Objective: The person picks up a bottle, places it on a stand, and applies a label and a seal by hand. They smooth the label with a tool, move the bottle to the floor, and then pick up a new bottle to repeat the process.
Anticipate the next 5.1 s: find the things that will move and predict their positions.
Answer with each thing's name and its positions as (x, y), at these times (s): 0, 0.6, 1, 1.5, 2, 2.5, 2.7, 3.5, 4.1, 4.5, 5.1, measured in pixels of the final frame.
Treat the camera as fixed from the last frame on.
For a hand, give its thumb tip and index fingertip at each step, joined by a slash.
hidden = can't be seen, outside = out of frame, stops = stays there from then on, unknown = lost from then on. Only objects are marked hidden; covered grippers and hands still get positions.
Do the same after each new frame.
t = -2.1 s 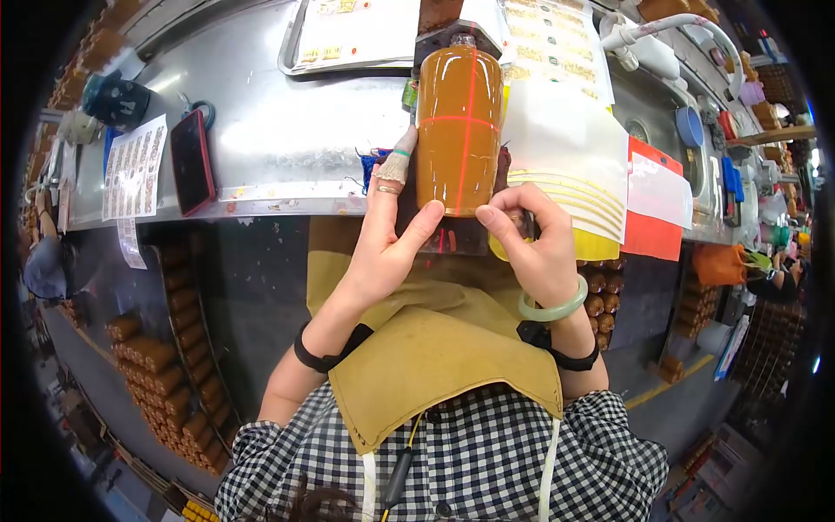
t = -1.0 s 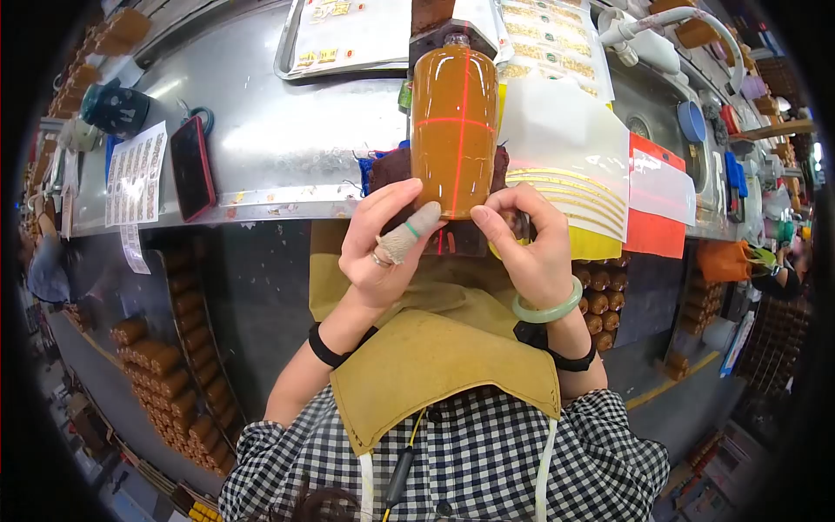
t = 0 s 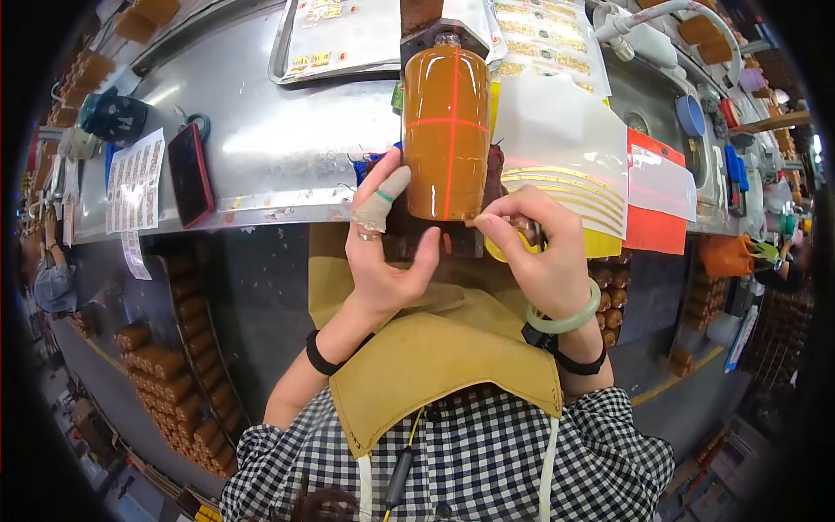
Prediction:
thin gold trim strip: (457, 219) (452, 216) (453, 217) (455, 217) (456, 216) (456, 215) (454, 215) (454, 214) (454, 214) (474, 214) (472, 212)
left hand: (433, 227)/(409, 171) (423, 210)/(400, 152) (423, 208)/(400, 149) (432, 219)/(432, 206) (429, 209)/(427, 203) (430, 206)/(431, 202) (424, 206)/(422, 188) (424, 205)/(417, 183) (425, 205)/(421, 188) (440, 210)/(444, 208) (449, 206)/(453, 196)

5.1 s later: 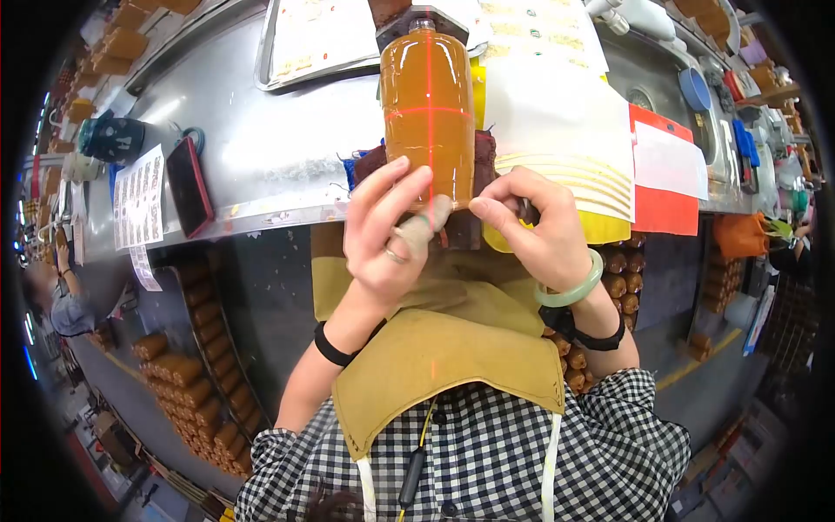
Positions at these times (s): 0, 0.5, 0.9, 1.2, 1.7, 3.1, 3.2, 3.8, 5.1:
thin gold trim strip: (459, 204) (456, 206) (440, 206) (455, 205) (452, 205) (447, 207) (446, 208) (436, 209) (425, 210)
dark flat squeegee: (523, 210) (520, 209) (520, 207) (521, 206) (523, 206) (520, 201) (531, 193) (499, 204) (514, 216)
left hand: (434, 199)/(434, 188) (426, 200)/(415, 184) (410, 204)/(392, 180) (430, 197)/(431, 184) (420, 201)/(411, 184) (421, 201)/(412, 176) (415, 200)/(409, 178) (406, 204)/(397, 178) (429, 202)/(380, 154)
right hand: (479, 207)/(487, 205) (475, 207)/(481, 203) (473, 205)/(478, 201) (473, 202)/(480, 200) (473, 204)/(482, 200) (469, 201)/(480, 198) (483, 188)/(492, 185) (448, 197)/(468, 188) (509, 194)/(512, 185)

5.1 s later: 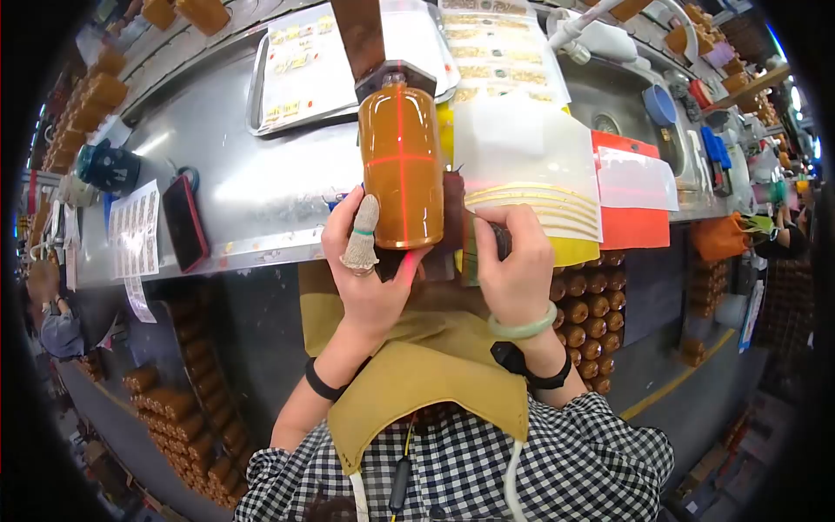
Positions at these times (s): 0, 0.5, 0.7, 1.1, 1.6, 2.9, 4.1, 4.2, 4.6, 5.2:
clear label with gold pattern and green emblem: hidden hidden hidden (527, 86) (578, 109) (413, 211) stops
dark flat squeegee: (485, 245) hidden hidden hidden hidden (502, 210) (489, 207) stops
left hand: (410, 237)/(366, 197) (410, 235)/(369, 178) (403, 235)/(366, 181) (399, 238)/(365, 181) (396, 240)/(357, 181) (370, 197)/(363, 168) (374, 206)/(362, 173) (376, 206)/(363, 173) (374, 204)/(365, 171) (371, 203)/(364, 182)
right hand: (480, 226)/(483, 217) (603, 85)/(600, 97) (599, 88)/(599, 100) (535, 68)/(535, 72) (568, 94)/(579, 90) (461, 208)/(467, 207) (451, 201)/(448, 207) stops

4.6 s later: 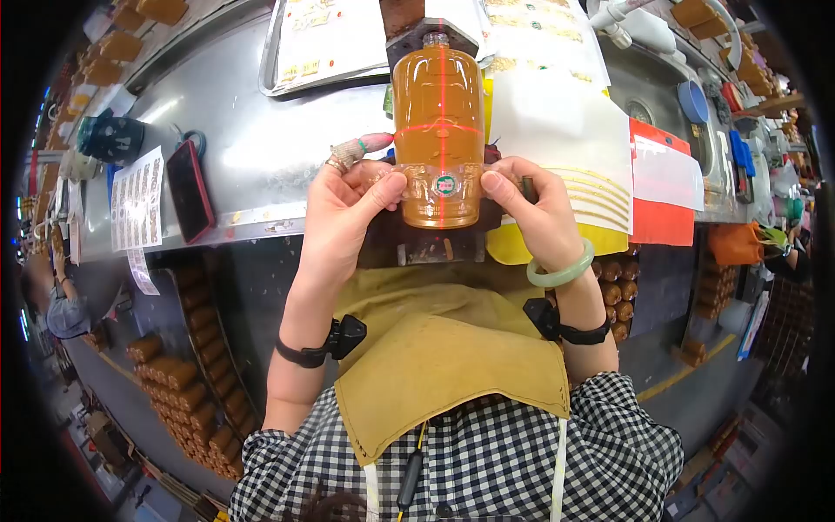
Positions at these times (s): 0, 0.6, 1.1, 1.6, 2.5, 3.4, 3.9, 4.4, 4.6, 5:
clear label with gold pattern and green emblem: (445, 184) (443, 185) (444, 186) (445, 187) (421, 186) (426, 183) (422, 183) (415, 183) stops
dark flat squeegee: (526, 189) (525, 189) (542, 185) (527, 181) (493, 206) (506, 187) (510, 177) (516, 168) (487, 174) (488, 181)
left hand: (398, 176)/(388, 139) (395, 176)/(386, 151) (399, 176)/(388, 146) (392, 175)/(384, 146) (448, 216)/(384, 147) (429, 218)/(391, 143) (436, 216)/(404, 160) (451, 222)/(439, 162) (448, 216)/(406, 140) (435, 209)/(400, 137)
right hand: (486, 180)/(481, 184) (482, 178)/(480, 186) (549, 150)/(547, 127) (538, 171)/(527, 147) (443, 220)/(488, 122) (476, 163)/(482, 126) (454, 173)/(476, 128) (533, 156)/(530, 124) (502, 165)/(500, 132) (509, 163)/(505, 140)

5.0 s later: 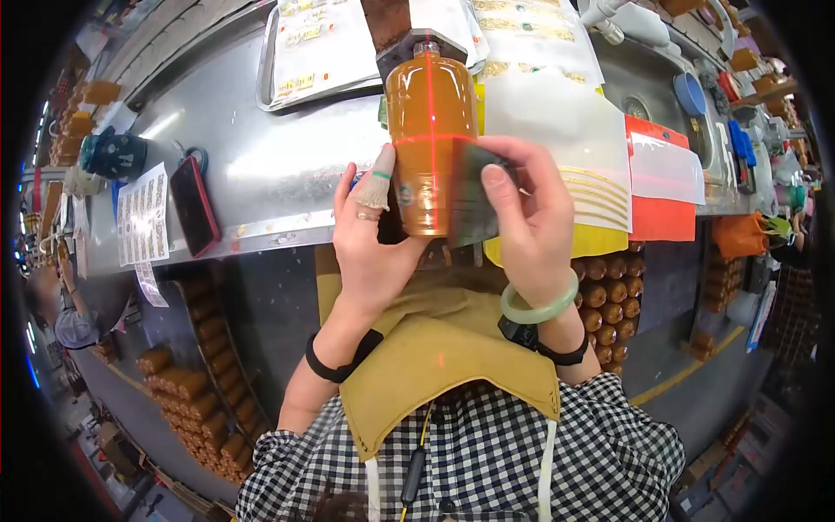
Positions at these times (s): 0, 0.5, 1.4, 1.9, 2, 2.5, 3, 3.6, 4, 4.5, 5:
clear label with gold pattern and green emblem: (407, 196) (429, 192) (460, 189) (441, 186) (447, 187) (447, 188) (448, 189) (436, 189) (428, 190) (417, 186) (446, 191)
dark flat squeegee: (476, 191) (501, 188) (502, 198) (474, 204) (491, 201) (464, 184) (532, 171) (434, 167) (433, 120) (405, 229) (424, 147)
left hand: (429, 218)/(390, 150) (428, 221)/(381, 146) (431, 225)/(380, 159) (434, 224)/(387, 154) (437, 223)/(384, 152) (439, 225)/(377, 150) (432, 178)/(397, 118) (445, 226)/(386, 159) (431, 228)/(374, 164) (440, 235)/(375, 165) (425, 232)/(371, 165)
right hand: (496, 171)/(492, 149) (514, 166)/(512, 152) (519, 178)/(515, 161) (487, 183)/(484, 167) (505, 180)/(502, 164) (476, 154)/(474, 129) (538, 168)/(559, 122) (461, 179)/(450, 162) (466, 140)/(447, 129) (439, 226)/(423, 214) (459, 165)/(447, 157)

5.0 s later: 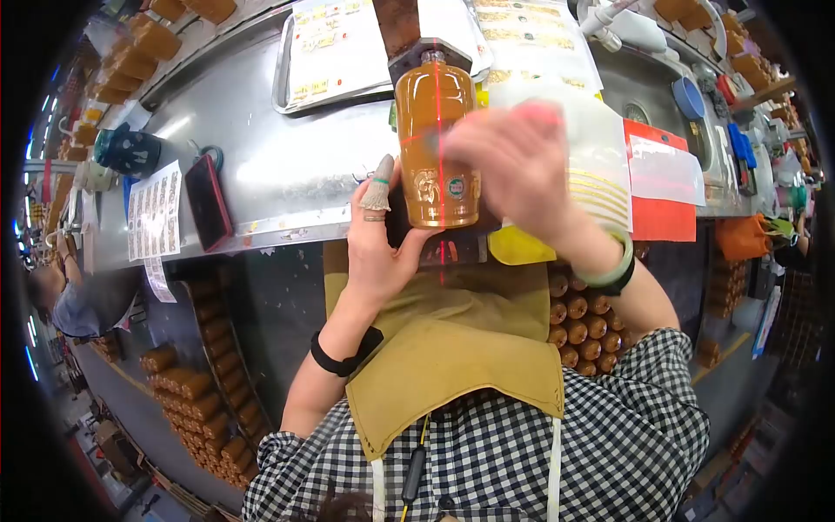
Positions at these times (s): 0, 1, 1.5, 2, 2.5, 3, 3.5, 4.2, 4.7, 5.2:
thin gold trim strip: (444, 224) (444, 224) (426, 224) (443, 224) (436, 224) (428, 224) (441, 222) stops
clear label with gold pattern and green emblem: (455, 187) (453, 186) (446, 186) (433, 186) (417, 188) (421, 187) (438, 184) (457, 186) (454, 186) (460, 191)
dark flat squeegee: (436, 141) (472, 148) (423, 249) (473, 121) (421, 219) (432, 188) (475, 142) (535, 122) (462, 173) (467, 104)
left hand: (435, 226)/(386, 161) (436, 215)/(409, 175) (443, 221)/(387, 162) (438, 222)/(383, 166) (445, 219)/(388, 161) (437, 213)/(380, 149) (419, 212)/(381, 148) (446, 223)/(392, 147) (453, 235)/(395, 146) (438, 214)/(388, 146)
right hand: (468, 158)/(457, 149) (503, 154)/(491, 142) (455, 240)/(440, 231) (491, 134)/(483, 122) (451, 212)/(440, 205) (457, 205)/(449, 199) (484, 146)/(483, 123) (541, 116)/(550, 101) (490, 188)/(478, 179) (481, 114)/(479, 96)

